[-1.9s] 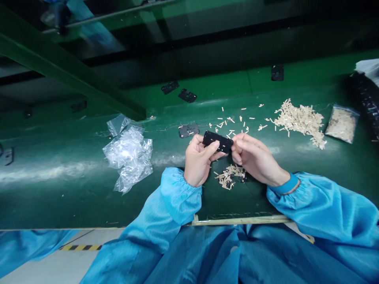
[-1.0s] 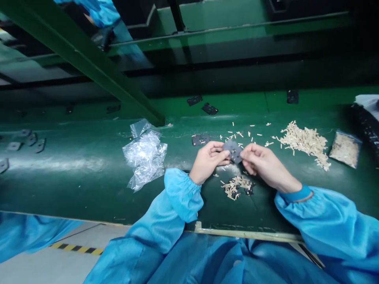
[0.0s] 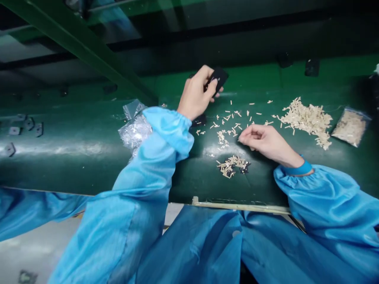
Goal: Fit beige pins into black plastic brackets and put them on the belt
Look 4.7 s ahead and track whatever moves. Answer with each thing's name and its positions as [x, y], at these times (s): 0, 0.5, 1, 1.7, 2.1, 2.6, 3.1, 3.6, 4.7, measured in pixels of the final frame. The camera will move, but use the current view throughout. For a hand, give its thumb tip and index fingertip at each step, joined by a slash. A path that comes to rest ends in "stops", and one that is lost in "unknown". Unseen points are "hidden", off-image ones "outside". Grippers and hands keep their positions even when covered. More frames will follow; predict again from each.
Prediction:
black plastic bracket: [217, 80] [221, 132] [221, 133] [220, 132] [214, 128] [218, 131] [219, 130] [217, 129] [222, 131]
left hand: [219, 81]/[216, 81] [226, 132]/[228, 127] [232, 140]/[228, 134] [230, 139]/[226, 133] [224, 133]/[220, 130] [230, 138]/[227, 133] [230, 139]/[226, 132] [234, 147]/[226, 125] [227, 133]/[228, 133]
right hand: [238, 139]/[241, 140] [239, 156]/[244, 156] [234, 144]/[238, 142] [232, 141]/[236, 143] [234, 138]/[238, 140] [237, 138]/[238, 138] [245, 132]/[244, 136] [235, 142]/[235, 149] [235, 145]/[240, 147]

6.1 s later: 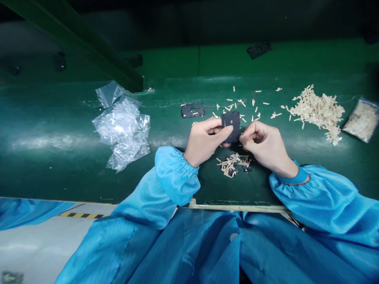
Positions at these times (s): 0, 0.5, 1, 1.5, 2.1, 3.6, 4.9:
black plastic bracket: [231, 126] [233, 124] [239, 121] [243, 123] [248, 123] [248, 119] [238, 123]
left hand: [234, 129]/[234, 129] [233, 127]/[230, 131] [233, 125]/[231, 125] [235, 127]/[234, 128] [236, 128]/[231, 121] [232, 124]/[222, 124] [233, 122]/[221, 120]
right hand: [238, 141]/[247, 142] [237, 139]/[246, 142] [242, 132]/[245, 138] [242, 138]/[245, 144] [248, 126]/[247, 136] [244, 135]/[246, 141] [244, 120]/[247, 127]

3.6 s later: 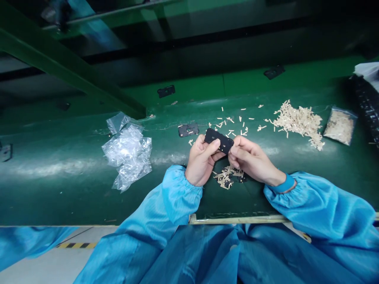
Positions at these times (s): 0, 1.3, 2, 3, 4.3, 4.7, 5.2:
black plastic bracket: [219, 142] [216, 143] [258, 77] stops
black plastic bracket: [166, 91] [166, 91] hidden [220, 155] [208, 144] [210, 146] [207, 143]
right hand: [231, 149]/[235, 153] [231, 136]/[235, 141] [232, 149]/[234, 149] [234, 166]/[239, 163] [225, 154]/[230, 154] [226, 154]/[230, 153] [229, 151]/[233, 150]

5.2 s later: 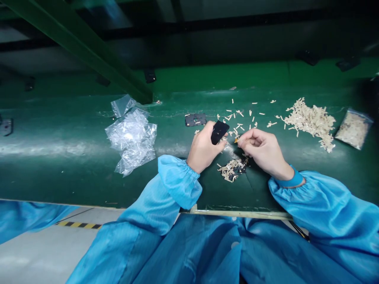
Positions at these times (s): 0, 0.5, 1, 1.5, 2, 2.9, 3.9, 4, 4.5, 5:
black plastic bracket: [220, 132] [220, 132] [221, 133] [228, 140] [228, 145] [227, 134] stops
small black and amber strip: [236, 140] [235, 140] [249, 132] hidden hidden hidden hidden hidden hidden hidden
left hand: [227, 140]/[223, 133] [231, 141]/[225, 135] [230, 142]/[226, 133] [237, 153]/[228, 137] [238, 155]/[231, 140] [227, 133]/[230, 135] [227, 138]/[224, 148] stops
right hand: [237, 144]/[241, 144] [239, 143]/[240, 141] [252, 130]/[250, 135] [240, 140]/[238, 142] [237, 152]/[240, 160] [238, 150]/[243, 148] [237, 153]/[239, 152] [237, 153]/[239, 152] [238, 153]/[238, 151] [235, 149]/[237, 150]

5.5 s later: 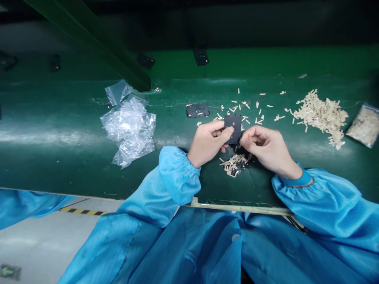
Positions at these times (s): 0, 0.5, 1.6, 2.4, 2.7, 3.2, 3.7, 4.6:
left hand: [233, 130]/[228, 139] [232, 130]/[230, 140] [232, 127]/[229, 137] [234, 129]/[232, 135] [235, 129]/[232, 135] [234, 128]/[230, 135] [235, 128]/[231, 136] [239, 129]/[232, 124]

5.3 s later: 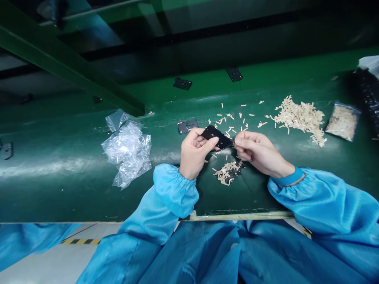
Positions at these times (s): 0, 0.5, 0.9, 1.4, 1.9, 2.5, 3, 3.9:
black plastic bracket: [217, 138] [218, 139] [219, 139] [214, 136] [224, 143] [218, 139] stops
left hand: [219, 139]/[209, 136] [219, 138]/[208, 137] [220, 137]/[211, 136] [216, 136]/[208, 134] [225, 142]/[218, 139] [219, 137]/[214, 137] [218, 137]/[208, 140] [221, 138]/[212, 141]
right hand: [234, 140]/[242, 148] [234, 141]/[242, 148] [235, 140]/[242, 148] [237, 137]/[239, 145] [234, 142]/[237, 150] [228, 149]/[231, 148] [233, 139]/[236, 144] [233, 138]/[235, 143]

